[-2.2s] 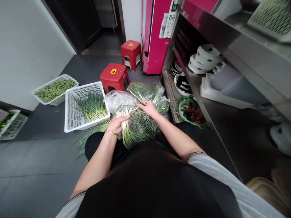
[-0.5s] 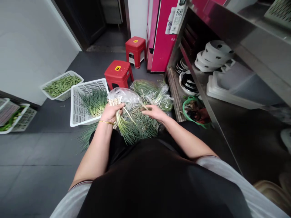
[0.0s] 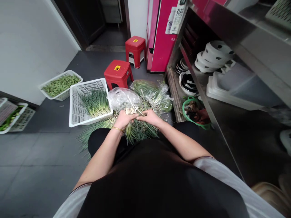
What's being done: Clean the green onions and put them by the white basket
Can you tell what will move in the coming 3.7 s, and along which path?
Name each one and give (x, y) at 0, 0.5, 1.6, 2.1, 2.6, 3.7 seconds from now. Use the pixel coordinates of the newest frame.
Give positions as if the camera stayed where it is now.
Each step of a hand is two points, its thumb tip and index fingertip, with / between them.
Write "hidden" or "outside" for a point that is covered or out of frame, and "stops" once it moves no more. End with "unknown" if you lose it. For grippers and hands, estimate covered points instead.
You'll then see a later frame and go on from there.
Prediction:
bunch of peeled green onions: (130, 123) (122, 121) (128, 120) (128, 120) (122, 119) (132, 124)
few loose green onions: (143, 114) hidden (141, 118) (140, 121) (142, 125) hidden
left hand: (139, 116)/(133, 115) (130, 109)/(124, 109) (136, 108)/(133, 108) (135, 110)/(133, 107) (127, 105)/(123, 106) (139, 117)/(138, 116)

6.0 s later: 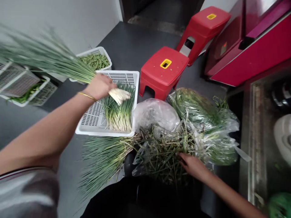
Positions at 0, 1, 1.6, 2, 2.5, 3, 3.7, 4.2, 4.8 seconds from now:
large bunch of unpeeled green onions: hidden hidden hidden hidden (115, 152) (107, 163) (115, 154) (104, 156) outside
left hand: (112, 87)/(108, 81) (124, 150)/(128, 146) (121, 162)/(120, 149) (122, 167)/(125, 158) (119, 159)/(123, 153) (108, 166)/(116, 160) (115, 162)/(122, 158) (98, 160)/(94, 142) outside
right hand: (183, 162)/(178, 160) (186, 216)/(181, 209) (179, 203)/(178, 201) (178, 207)/(178, 206) (179, 204)/(179, 204) (152, 191)/(151, 188) (125, 143)/(128, 141) (111, 154)/(114, 149) outside

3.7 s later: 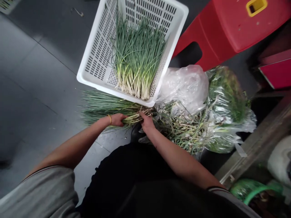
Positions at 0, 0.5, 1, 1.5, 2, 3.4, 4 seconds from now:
large bunch of unpeeled green onions: (124, 118) (125, 121) hidden hidden outside outside outside
left hand: (122, 125)/(128, 123) (113, 122)/(107, 99) unknown
right hand: (139, 111)/(141, 109) (136, 121)/(138, 115) unknown

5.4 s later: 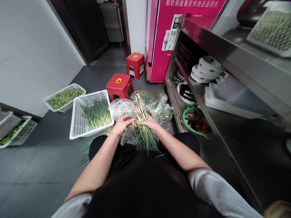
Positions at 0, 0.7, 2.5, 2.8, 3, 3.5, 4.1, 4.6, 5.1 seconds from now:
large bunch of unpeeled green onions: (144, 122) (161, 123) (158, 124) (170, 119) (157, 119) (139, 123) (139, 125) (158, 125) (148, 129)
small bunch of peeled green onions: hidden (109, 123) (135, 124) (123, 124) (121, 125) (124, 124) (126, 123) (111, 124) (125, 123)
left hand: (136, 120)/(134, 120) (124, 115)/(121, 113) (133, 128)/(130, 129) (128, 126)/(126, 125) (127, 119)/(127, 123) (135, 119)/(132, 120) (136, 122)/(132, 123) (119, 120)/(116, 121) (132, 117)/(130, 120)
right hand: (139, 124)/(139, 120) (157, 124)/(156, 122) (152, 125)/(152, 123) (163, 120)/(160, 117) (154, 119)/(153, 115) (133, 125)/(135, 121) (132, 128)/(134, 124) (154, 128)/(156, 127) (143, 131)/(146, 128)

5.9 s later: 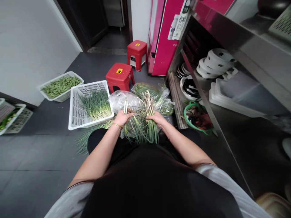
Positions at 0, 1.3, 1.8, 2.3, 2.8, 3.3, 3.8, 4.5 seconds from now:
large bunch of unpeeled green onions: (151, 117) (160, 111) (182, 104) (145, 109) (149, 111) (146, 115) (161, 112) (148, 118)
left hand: (137, 114)/(134, 113) (135, 123)/(134, 122) (129, 122)/(128, 121) (136, 122)/(136, 121) (135, 107)/(136, 109) (142, 112)/(138, 112) (134, 114)/(130, 115) (140, 116)/(138, 112)
right hand: (144, 119)/(146, 116) (155, 110)/(155, 107) (173, 100)/(173, 95) (139, 106)/(142, 104) (142, 109)/(146, 106) (141, 116)/(142, 113) (154, 109)/(154, 107) (141, 120)/(143, 118)

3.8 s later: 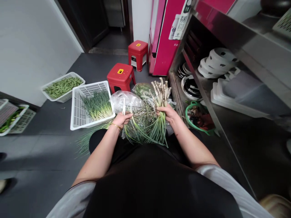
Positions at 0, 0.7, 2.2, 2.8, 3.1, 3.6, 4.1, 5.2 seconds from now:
large bunch of unpeeled green onions: (162, 113) (149, 118) (146, 112) (157, 118) (155, 117) (166, 120) (170, 121) (156, 121)
small bunch of peeled green onions: (125, 119) (131, 116) (131, 111) (131, 113) (138, 113) (122, 115) (121, 116) (132, 116)
left hand: (135, 114)/(131, 116) (141, 116)/(139, 113) (140, 105)/(141, 104) (140, 108)/(136, 110) (148, 113)/(144, 114) (130, 109)/(126, 111) (133, 110)/(131, 112) (138, 106)/(136, 110)
right hand: (155, 109)/(155, 107) (142, 120)/(144, 118) (139, 109)/(142, 107) (151, 118)/(153, 118) (151, 118)/(151, 117) (160, 119)/(161, 119) (164, 119)/(165, 119) (150, 121)/(151, 121)

